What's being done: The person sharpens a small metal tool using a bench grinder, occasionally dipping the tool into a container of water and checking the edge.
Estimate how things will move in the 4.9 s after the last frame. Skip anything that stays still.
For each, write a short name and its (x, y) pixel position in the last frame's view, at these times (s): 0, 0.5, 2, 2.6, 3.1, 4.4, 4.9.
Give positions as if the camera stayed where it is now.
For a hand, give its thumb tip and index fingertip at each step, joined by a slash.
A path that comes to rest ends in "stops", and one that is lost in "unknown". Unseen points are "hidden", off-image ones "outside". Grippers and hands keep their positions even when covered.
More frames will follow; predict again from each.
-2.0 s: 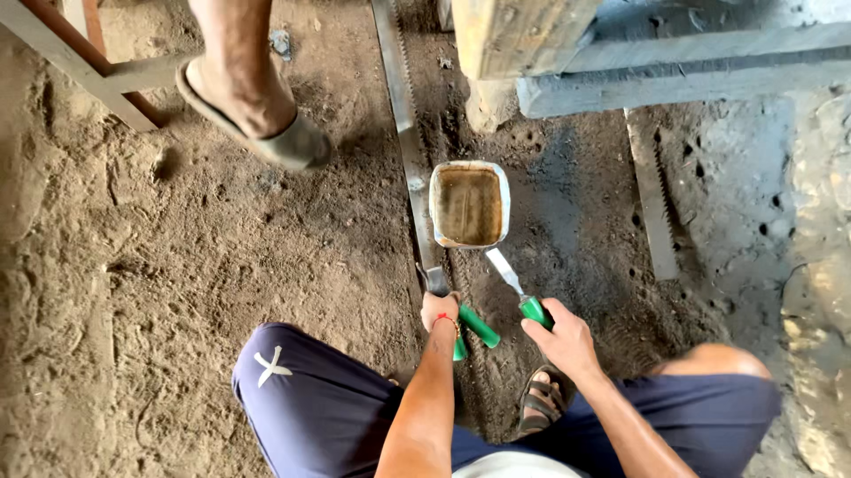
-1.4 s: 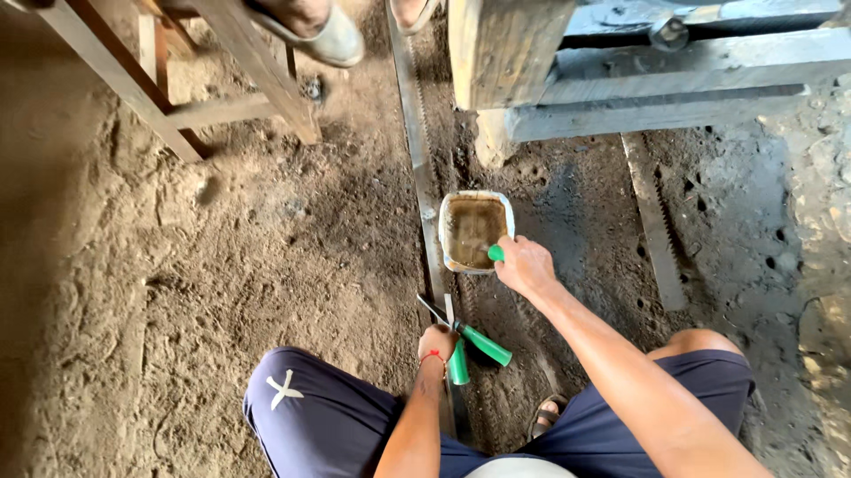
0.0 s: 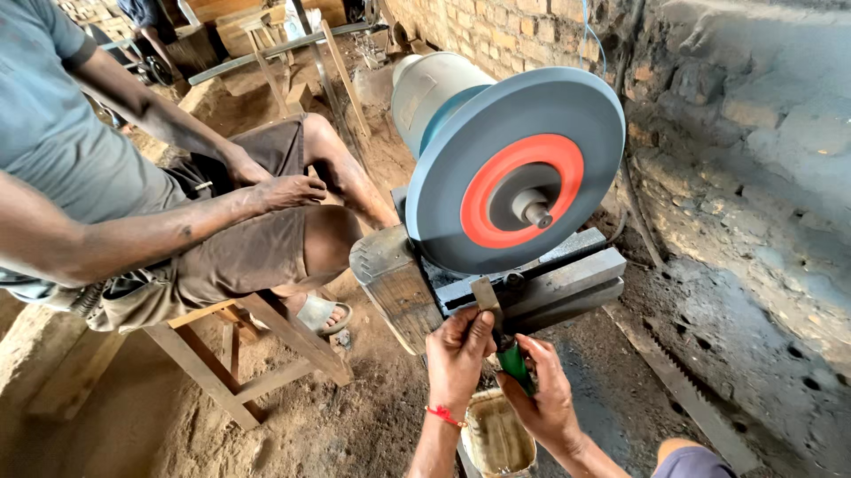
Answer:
green-handled flat chisel: (503, 339) (495, 323) (490, 317) stops
left hand: (489, 317)/(491, 315) (482, 313)/(485, 307) (479, 306)/(482, 307) stops
right hand: (502, 376)/(520, 337) (506, 364)/(518, 322) (492, 359)/(508, 317) stops

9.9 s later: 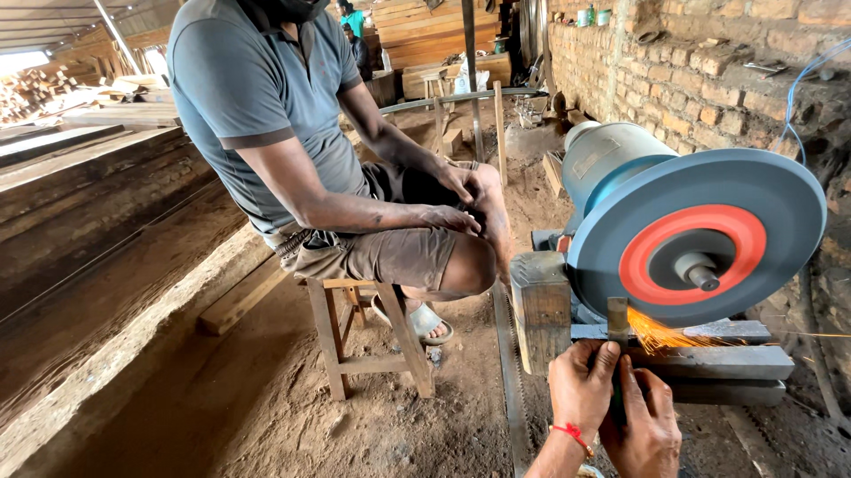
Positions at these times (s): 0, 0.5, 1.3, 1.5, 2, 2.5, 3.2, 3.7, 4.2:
right hand: (606, 402)/(626, 359) (604, 402)/(627, 357) (618, 410)/(648, 361) (609, 412)/(642, 365) (623, 414)/(655, 364) (627, 412)/(650, 362) (630, 411)/(649, 360) (624, 408)/(645, 359) (623, 407)/(645, 358)

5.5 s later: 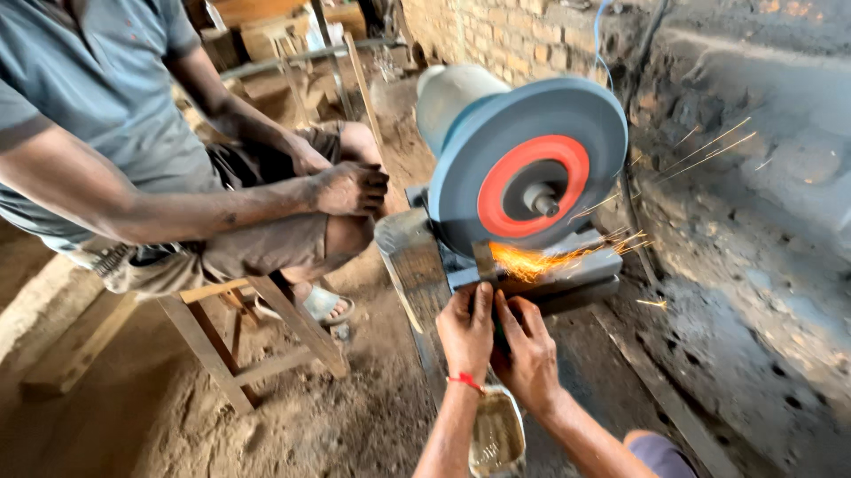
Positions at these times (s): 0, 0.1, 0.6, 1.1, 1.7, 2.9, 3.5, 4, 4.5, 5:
green-handled flat chisel: (492, 292) (494, 295) (517, 446) (511, 442) (546, 437) (510, 307) (502, 297) stops
left hand: (485, 283)/(483, 289) (485, 284)/(486, 288) (479, 306)/(488, 322) (477, 304)/(485, 318) (472, 299)/(486, 307) (501, 294)/(496, 293) (495, 284)/(493, 288) stops
right hand: (496, 336)/(503, 291) (496, 335)/(505, 294) (529, 472)/(523, 441) (511, 451)/(509, 447) (567, 445)/(550, 429) (513, 343)/(528, 304) (507, 335)/(516, 293) stops

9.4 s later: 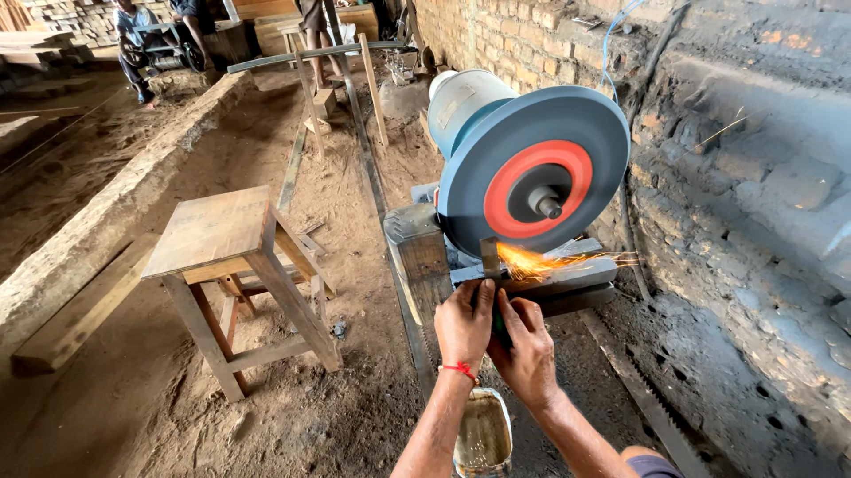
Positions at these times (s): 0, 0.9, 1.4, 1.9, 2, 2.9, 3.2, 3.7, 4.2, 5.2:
green-handled flat chisel: (493, 291) (496, 290) (535, 343) (518, 467) (517, 458) hidden hidden hidden hidden (497, 447)
left hand: (489, 280)/(485, 282) (492, 280)/(487, 283) (480, 285)/(494, 301) (484, 297)/(492, 310) (483, 297)/(493, 309) (473, 291)/(483, 306) stops
right hand: (491, 332)/(505, 290) (491, 331)/(507, 289) (526, 361)/(542, 334) outside/(525, 463) (522, 477)/(522, 454) (493, 443)/(493, 438) (494, 437)/(496, 436) (498, 441)/(500, 439) stops

